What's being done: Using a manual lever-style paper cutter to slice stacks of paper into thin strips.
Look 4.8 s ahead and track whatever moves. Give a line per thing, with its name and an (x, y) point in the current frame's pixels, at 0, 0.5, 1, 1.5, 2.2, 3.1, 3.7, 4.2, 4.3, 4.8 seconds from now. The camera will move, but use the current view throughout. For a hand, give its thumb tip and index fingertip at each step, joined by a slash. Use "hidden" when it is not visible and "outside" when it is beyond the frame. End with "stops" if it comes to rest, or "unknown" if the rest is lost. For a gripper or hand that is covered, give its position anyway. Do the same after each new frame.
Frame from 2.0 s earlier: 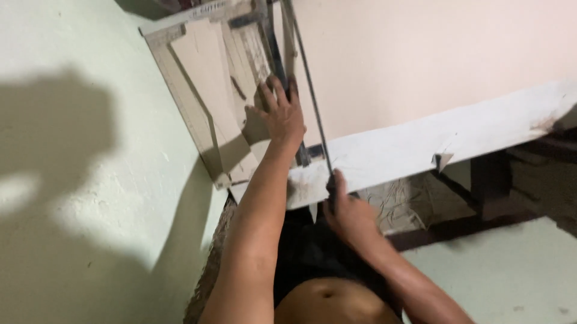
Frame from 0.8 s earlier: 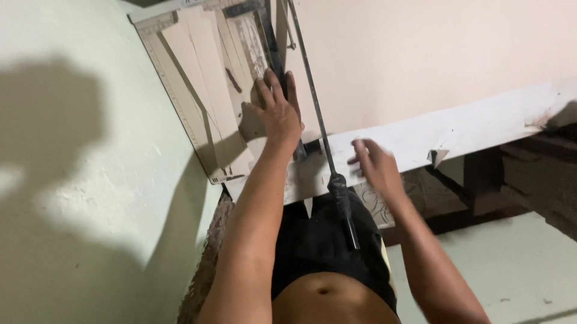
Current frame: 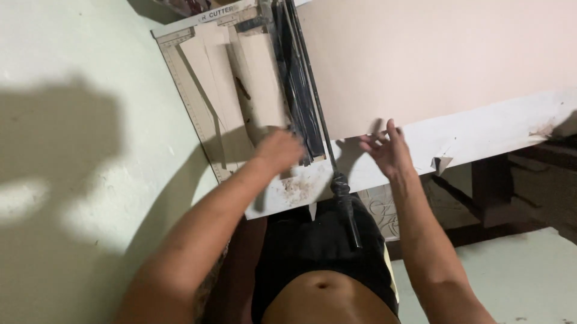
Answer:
large beige paper sheet: (437, 58) (409, 70) (416, 69) (425, 69) (417, 71) (423, 70) (411, 68) (411, 68) (411, 68) (416, 75)
beige paper strip: hidden hidden (298, 81) (271, 96) hidden hidden hidden hidden hidden hidden
left hand: (293, 148)/(285, 157) (306, 129)/(289, 81) (294, 125)/(291, 77) (273, 158)/(269, 159) (299, 124)/(294, 74) (270, 157)/(271, 160) (293, 124)/(294, 80) (301, 126)/(301, 89) (318, 119)/(309, 114) (274, 140)/(283, 117)
right hand: (391, 120)/(395, 130) (360, 130)/(363, 138) (323, 187)/(334, 160) (389, 125)/(393, 132) (354, 146)/(354, 151) (384, 131)/(391, 137) (349, 160)/(352, 155) (330, 209)/(349, 172) (349, 199)/(365, 167) (377, 147)/(384, 144)

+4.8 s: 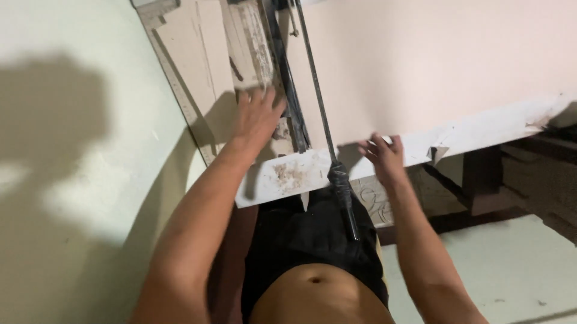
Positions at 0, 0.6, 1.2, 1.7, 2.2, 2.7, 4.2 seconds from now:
large beige paper sheet: (424, 59) (422, 60) (439, 56) (420, 59) (431, 57) (442, 55) (438, 51)
beige paper strip: hidden hidden hidden hidden (297, 58) (280, 71) hidden
left hand: (268, 125)/(279, 102) (290, 116)/(292, 59) (293, 135)/(290, 144) (304, 119)/(291, 69) (292, 115)/(294, 65) (295, 137)/(293, 144) (298, 134)/(294, 140)
right hand: (376, 136)/(384, 133) (320, 194)/(341, 159) (381, 126)/(403, 123) (362, 122)/(358, 129) (319, 172)/(332, 149) (389, 120)/(401, 120) (388, 119)/(404, 119)

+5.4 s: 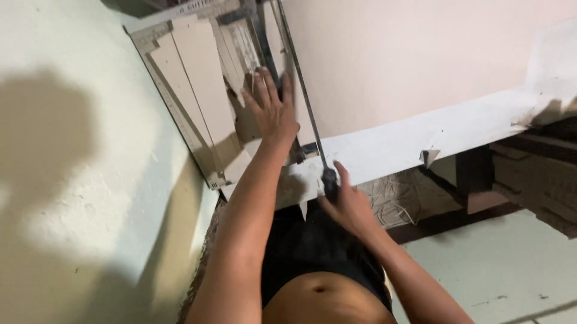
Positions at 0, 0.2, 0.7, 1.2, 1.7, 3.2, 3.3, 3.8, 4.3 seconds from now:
large beige paper sheet: (415, 56) (415, 56) (396, 55) (399, 56) (399, 56) (453, 62) (431, 67) (428, 51) (398, 59)
stack of beige paper strips: (198, 97) (198, 97) (198, 97) (198, 97) (198, 97) (204, 80) (202, 81) (205, 88) (203, 98)
left hand: (291, 118)/(286, 77) (303, 124)/(300, 122) (266, 127)/(270, 103) (291, 119)/(280, 70) (307, 126)/(308, 115) (234, 125)/(198, 121) (229, 125)/(199, 120) (236, 141)/(204, 137) (265, 137)/(236, 110)
right hand: (322, 195)/(334, 159) (354, 174)/(365, 149) (361, 128)/(363, 130) (318, 198)/(339, 159) (348, 210)/(359, 164) outside outside (408, 118)/(402, 124) (387, 124)/(394, 129)

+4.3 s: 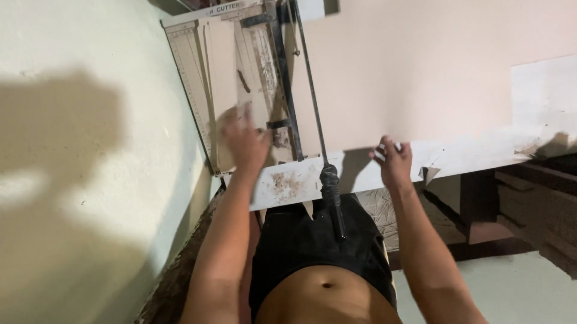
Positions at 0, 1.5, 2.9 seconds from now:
large beige paper sheet: (401, 76) (392, 67) (397, 71)
left hand: (269, 129)/(246, 100) (235, 118)/(200, 107) (302, 127)/(297, 80)
right hand: (386, 136)/(393, 142) (383, 122)/(386, 124) (322, 191)/(331, 161)

